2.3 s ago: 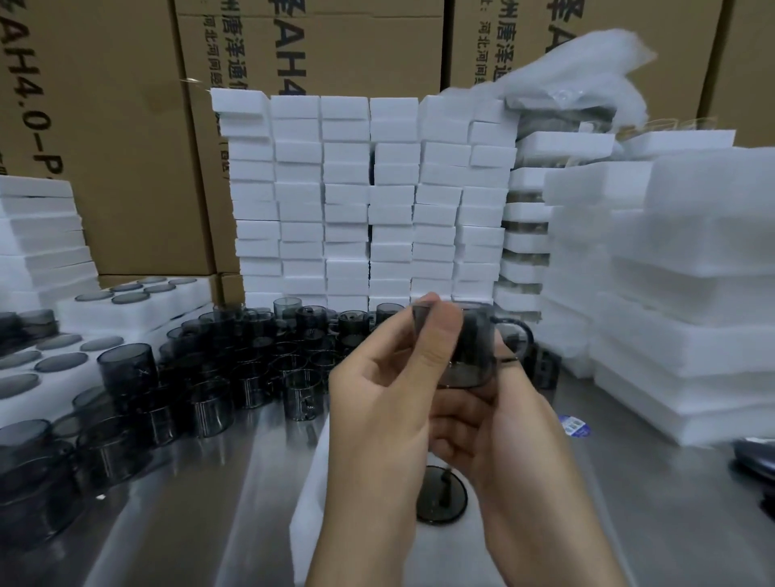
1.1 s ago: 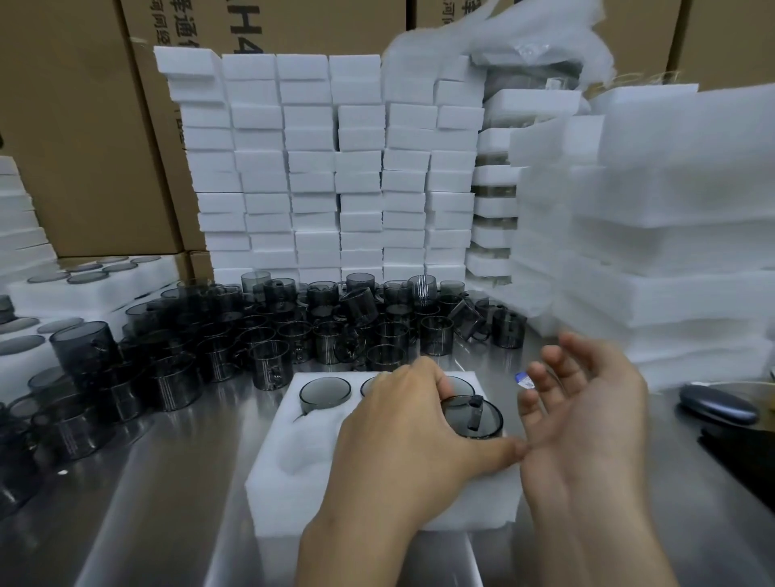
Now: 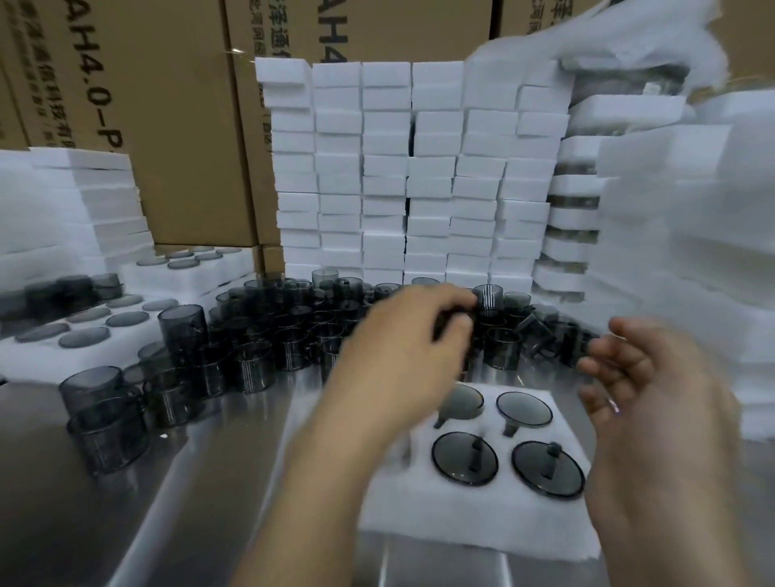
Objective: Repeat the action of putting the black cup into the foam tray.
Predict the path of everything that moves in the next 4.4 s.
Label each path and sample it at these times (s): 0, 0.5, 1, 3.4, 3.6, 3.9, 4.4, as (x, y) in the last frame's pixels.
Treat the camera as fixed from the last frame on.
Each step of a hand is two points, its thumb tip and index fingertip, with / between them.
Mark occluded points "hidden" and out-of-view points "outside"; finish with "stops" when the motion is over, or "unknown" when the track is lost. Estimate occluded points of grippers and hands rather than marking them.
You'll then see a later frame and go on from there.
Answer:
smoky black glass cup: (432, 313) (429, 313) (494, 196) hidden (477, 209) (458, 242) (479, 245)
left hand: (467, 314)/(481, 294) (428, 307)/(425, 304) (480, 198)/(482, 200) unknown
right hand: (616, 322)/(614, 323) (638, 330)/(629, 330) (587, 269)/(570, 267) unknown

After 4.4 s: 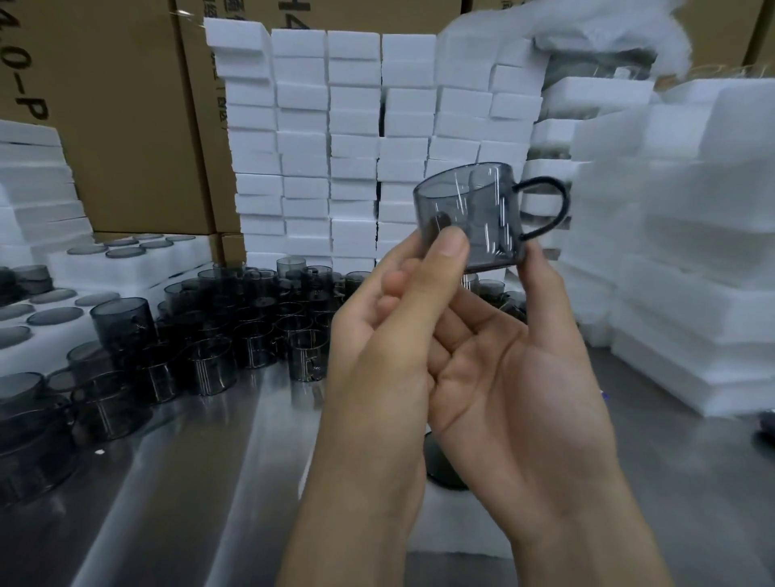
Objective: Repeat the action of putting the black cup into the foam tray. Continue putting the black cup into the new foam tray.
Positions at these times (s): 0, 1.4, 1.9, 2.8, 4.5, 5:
smoky black glass cup: (470, 218) (368, 407) (376, 433) hidden hidden hidden
left hand: (466, 258)/(468, 241) (381, 409)/(390, 389) (399, 429)/(376, 398) (478, 435)/(446, 373) unknown
right hand: (520, 238)/(406, 265) (476, 294)/(443, 314) (447, 310)/(428, 322) (426, 336)/(421, 350) unknown

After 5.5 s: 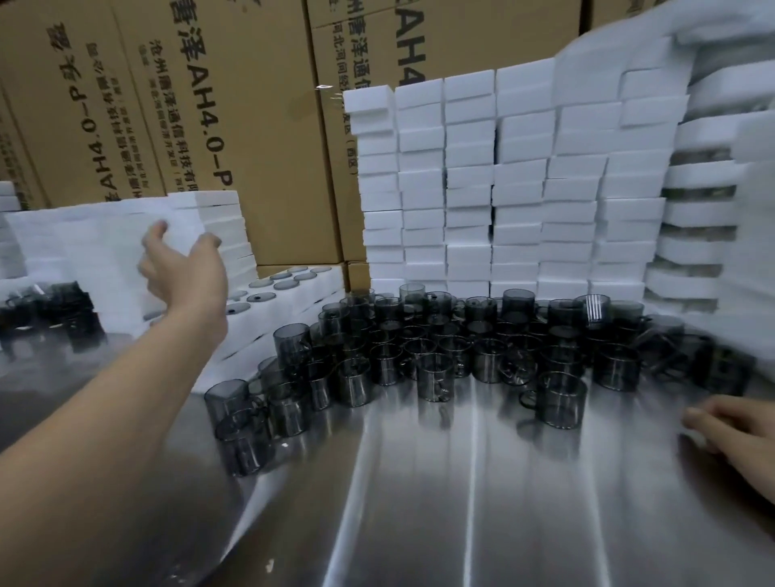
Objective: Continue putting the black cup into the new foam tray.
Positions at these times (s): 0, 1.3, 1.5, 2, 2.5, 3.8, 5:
white six-slot foam tray: hidden outside outside (767, 576) (767, 576) (514, 484) (525, 463)
smoky black glass cup: (561, 399) (561, 399) (561, 399) (561, 399) (561, 399) hidden (515, 390)

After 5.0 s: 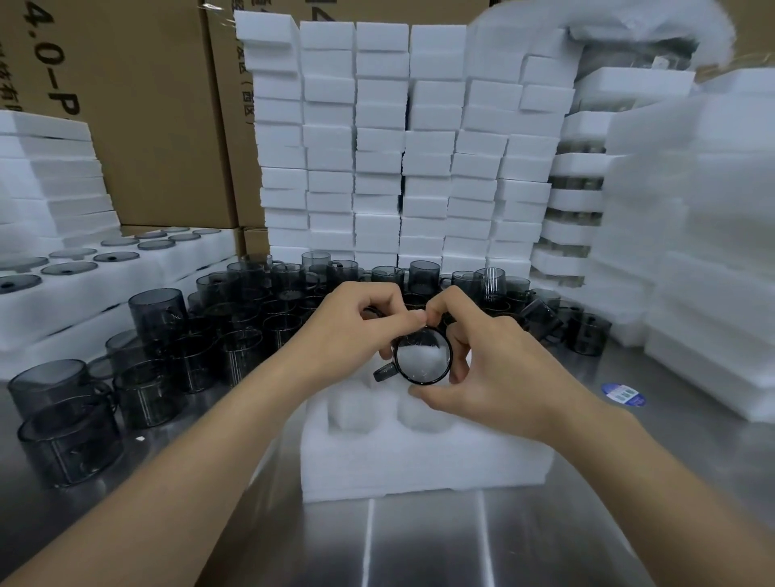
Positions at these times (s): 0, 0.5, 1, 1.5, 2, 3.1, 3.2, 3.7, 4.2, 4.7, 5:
smoky black glass cup: (421, 355) (433, 341) (438, 347) (432, 332) (433, 328) (434, 329) (434, 332) (464, 339) (463, 346) (464, 347) (453, 359)
left hand: (420, 316)/(395, 337) (429, 288)/(426, 335) (434, 295)/(430, 342) (437, 300)/(425, 314) (423, 288)/(427, 293) (431, 291)/(417, 277) (432, 297)/(422, 280) (410, 348)/(417, 340) stops
right hand: (414, 391)/(431, 329) (441, 290)/(444, 377) (449, 288)/(444, 352) (432, 362)/(432, 309) (423, 359)/(427, 304) (441, 309)/(434, 311) (442, 316)/(445, 326) (460, 345)/(478, 351) (458, 361)/(464, 335) (462, 358)/(465, 342) (419, 369)/(438, 323)

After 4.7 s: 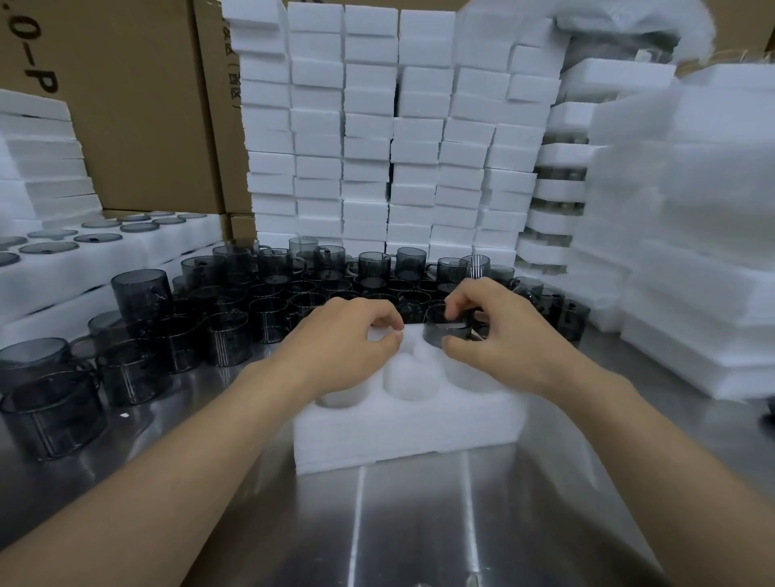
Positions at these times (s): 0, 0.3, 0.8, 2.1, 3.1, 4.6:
white six-slot foam tray: (409, 398) (409, 400) (409, 399) (379, 457) (403, 427) (403, 427)
smoky black glass cup: (446, 327) (436, 338) (438, 340) (439, 359) stops
smoky black glass cup: hidden hidden hidden (415, 342) (416, 265) (372, 231)
left hand: (397, 329)/(404, 326) (398, 330)/(404, 326) (394, 329)/(406, 327) (392, 351)/(406, 362) (425, 298)/(397, 229) (343, 195)/(386, 269)
right hand: (444, 338)/(448, 322) (402, 348)/(422, 306) (398, 335)/(401, 336) (429, 351)/(418, 336) (427, 284)/(437, 277) (372, 309)/(416, 196)

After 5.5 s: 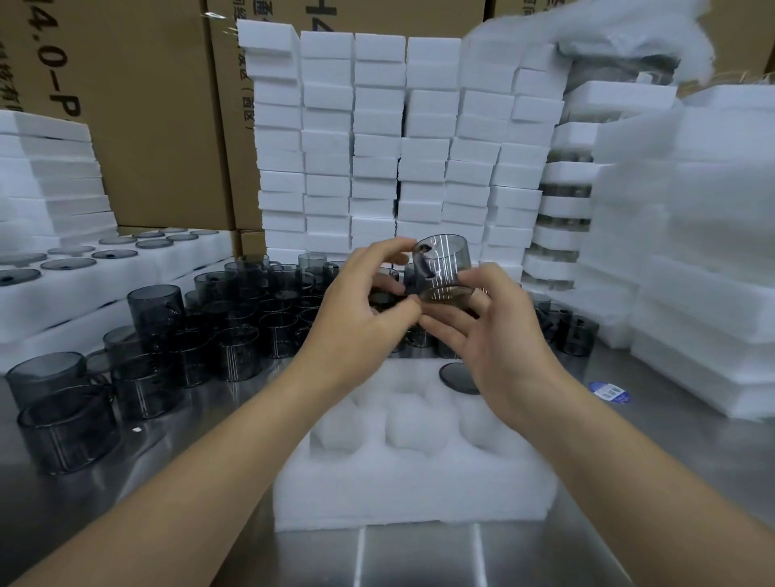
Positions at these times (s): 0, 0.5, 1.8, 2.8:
smoky black glass cup: (442, 267) (415, 264) (408, 356) (402, 373)
left hand: (414, 298)/(420, 249) (423, 295)/(411, 221) (403, 303)/(383, 336) (395, 311)/(379, 338)
right hand: (455, 278)/(441, 272) (428, 278)/(417, 291) (383, 372)/(443, 364) (380, 380)/(414, 366)

